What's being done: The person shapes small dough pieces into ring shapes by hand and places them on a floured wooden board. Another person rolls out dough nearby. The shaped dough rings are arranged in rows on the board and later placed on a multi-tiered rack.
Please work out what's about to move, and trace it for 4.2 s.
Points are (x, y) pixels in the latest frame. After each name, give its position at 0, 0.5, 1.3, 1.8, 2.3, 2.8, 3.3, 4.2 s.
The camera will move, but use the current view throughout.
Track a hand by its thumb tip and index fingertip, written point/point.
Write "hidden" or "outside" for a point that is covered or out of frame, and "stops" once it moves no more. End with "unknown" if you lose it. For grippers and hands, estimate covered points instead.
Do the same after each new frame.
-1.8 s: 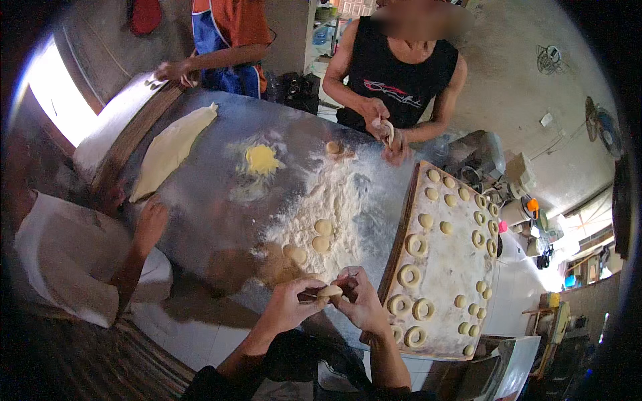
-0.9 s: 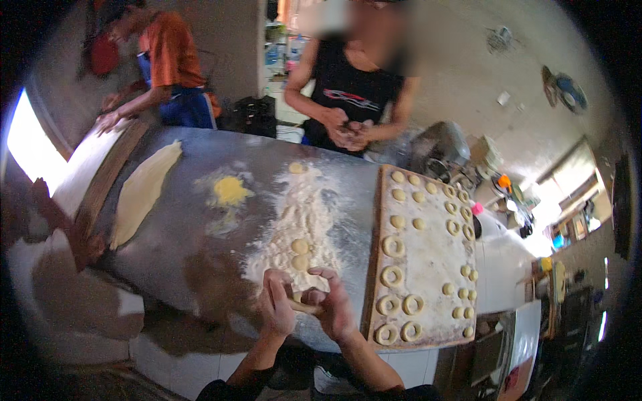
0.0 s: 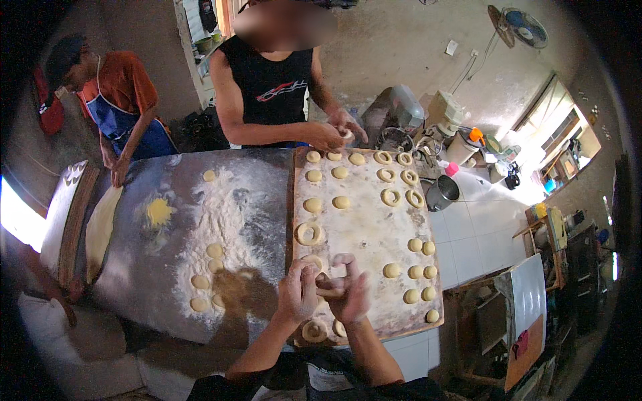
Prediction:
dough piece shaped into a ring: (328, 292) (359, 276) (343, 264) stops
dough piece shaped into a ring: (221, 300) (221, 300) (221, 300) (249, 293) (215, 301) (197, 294) (216, 299) (352, 246)
left hand: (311, 269)/(313, 266) (345, 254)/(344, 251) (335, 262)/(322, 236) (251, 300)/(240, 288) (219, 306)/(218, 301) (199, 296)/(188, 278) (202, 288)/(206, 278) (336, 228)/(336, 220)
right hand: (343, 269)/(329, 259) (377, 250)/(359, 243) (352, 262)/(365, 236) (264, 297)/(259, 283) (225, 305)/(227, 285) (202, 291)/(204, 262) (211, 289)/(211, 265) (360, 222)/(352, 213)

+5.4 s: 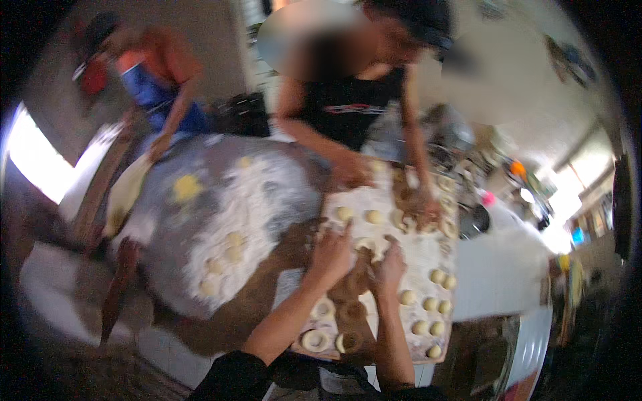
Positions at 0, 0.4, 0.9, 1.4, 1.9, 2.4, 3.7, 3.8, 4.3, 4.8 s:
dough piece shaped into a ring: (208, 289) (216, 286) (207, 284) (195, 278) (208, 283) (268, 317) (381, 346) (378, 350) stops
dough piece shaped into a ring: (420, 328) (420, 328) (420, 328) (420, 328) (420, 328) (420, 328) (420, 328) (420, 328) (303, 282) (218, 283)
left hand: (352, 251)/(348, 219) (214, 304)/(211, 301) (206, 291)/(206, 284) (192, 273)/(180, 260) (203, 273)/(208, 263) (267, 288)/(274, 282) (375, 343)/(381, 310) (369, 341)/(372, 308) (261, 310)/(260, 297) (221, 284)/(223, 278)
right hand: (373, 252)/(385, 238) (218, 296)/(216, 283) (209, 289)/(214, 271) (203, 277)/(206, 249) (218, 269)/(223, 257) (272, 304)/(284, 287) (379, 343)/(411, 324) (395, 339)/(416, 327) (306, 291)/(314, 276) (231, 289)/(237, 280)

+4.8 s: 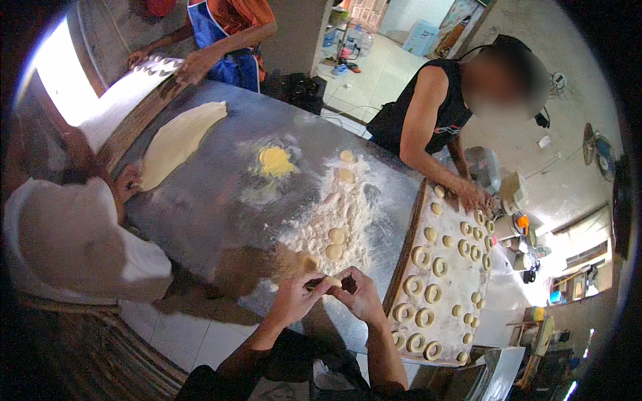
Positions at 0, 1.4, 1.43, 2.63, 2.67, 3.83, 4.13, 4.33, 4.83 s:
dough piece shaped into a ring: (330, 284) (417, 323) (418, 324) (444, 326) stops
dough piece shaped into a ring: (467, 338) (467, 338) (467, 338) (467, 338) (467, 338) (467, 335) (379, 289) (343, 266) (344, 274)
small round dough piece: (457, 311) (457, 311) (457, 311) (457, 311) (457, 311) (458, 309) (342, 292) (318, 271) hidden
left hand: (328, 284)/(321, 276) (402, 301)/(402, 301) (409, 302)/(408, 301) (436, 316)/(440, 290) (432, 320)/(438, 294) (448, 319)/(455, 302) (346, 299)/(344, 287) (323, 281)/(319, 270) (347, 281)/(339, 271)
right hand: (332, 290)/(338, 281) (403, 311)/(417, 285) (409, 312)/(418, 291) (440, 321)/(459, 309) (438, 321)/(457, 308) (465, 330)/(468, 328) (385, 293)/(386, 282) (342, 271)/(349, 257) (344, 283)/(353, 262)

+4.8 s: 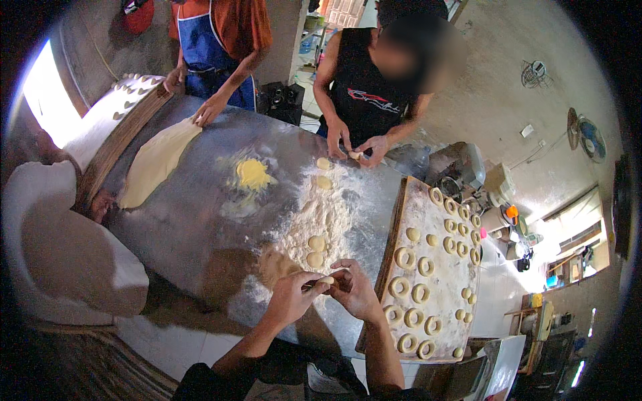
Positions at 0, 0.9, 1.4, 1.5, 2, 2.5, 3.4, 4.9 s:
dough piece shaped into a ring: (326, 281) (321, 283) (398, 306) (406, 304) (442, 309) (439, 301) stops
dough piece shaped into a ring: (467, 318) (467, 318) (467, 318) (467, 318) (467, 318) (467, 318) (468, 318) (331, 285)
left hand: (329, 287)/(321, 278) (313, 274)/(321, 269) (403, 286)/(401, 281) (420, 287)/(420, 283) (452, 292)/(450, 288) (436, 281)/(434, 263) (462, 319)/(462, 315) (330, 290)/(329, 276)
right hand: (327, 290)/(335, 268) (335, 280)/(328, 262) (425, 289)/(417, 273) (436, 290)/(428, 278) (460, 297)/(454, 285) (438, 295)/(454, 283) (459, 314)/(464, 313) (337, 276)/(346, 255)

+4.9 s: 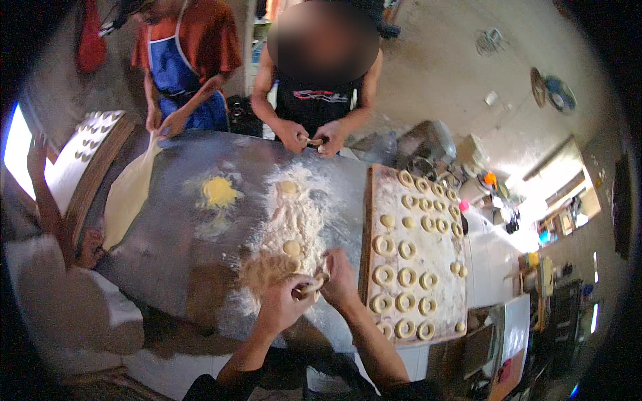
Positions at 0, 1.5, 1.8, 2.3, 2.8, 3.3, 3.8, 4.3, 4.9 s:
dough piece shaped into a ring: (311, 286) (447, 268) (455, 258) (429, 252) stops
dough piece shaped into a ring: (455, 268) (455, 268) (455, 268) (455, 268) (455, 268) (422, 275) (300, 268) (317, 263) (315, 281)
dough piece shaped into a ring: (460, 327) (460, 327) (460, 327) (460, 327) (460, 327) (454, 310) (311, 248) hidden hidden
left hand: (312, 291)/(308, 278) (439, 251)/(436, 246) (441, 245)/(436, 242) (418, 244)/(409, 225) (442, 258)/(437, 242) (424, 284)/(421, 270) (312, 272)/(306, 264) (318, 270)/(309, 260) (306, 272)/(309, 266)
right hand: (317, 276)/(322, 254) (446, 251)/(436, 248) (461, 244)/(448, 238) (422, 247)/(433, 236) (467, 314)/(468, 309) (449, 313)/(452, 302) (313, 253)/(317, 242) (318, 265)/(324, 241) (332, 264)/(328, 252)

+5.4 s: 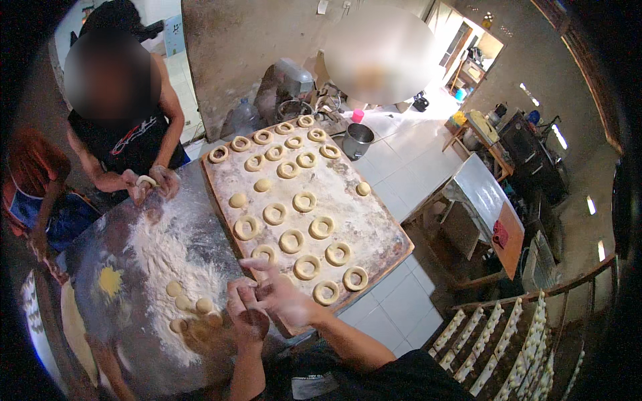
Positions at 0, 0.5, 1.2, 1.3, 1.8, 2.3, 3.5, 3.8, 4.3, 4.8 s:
dough piece shaped into a ring: (258, 304) (367, 268) (367, 260) (368, 260) (380, 257) stops
dough piece shaped into a ring: (204, 306) (204, 306) (204, 306) (204, 306) (204, 306) (201, 316) (241, 306) (329, 267) (394, 254) hidden
left hand: (246, 283)/(253, 283) (348, 251)/(345, 247) (367, 258)/(354, 236) (368, 260)/(356, 237) (236, 329)/(230, 323) (199, 326)/(192, 318) (222, 286)/(229, 284) (311, 250)/(309, 244) (393, 220)/(387, 221) (393, 218)/(378, 209)
right hand: (258, 285)/(250, 266) (392, 242)/(363, 235) (375, 258)/(386, 229) (375, 256)/(389, 227) (232, 300)/(226, 292) (201, 322)/(195, 299) (231, 296)/(226, 260) (346, 247)/(325, 224) (403, 226)/(395, 212) (405, 227)/(420, 214)

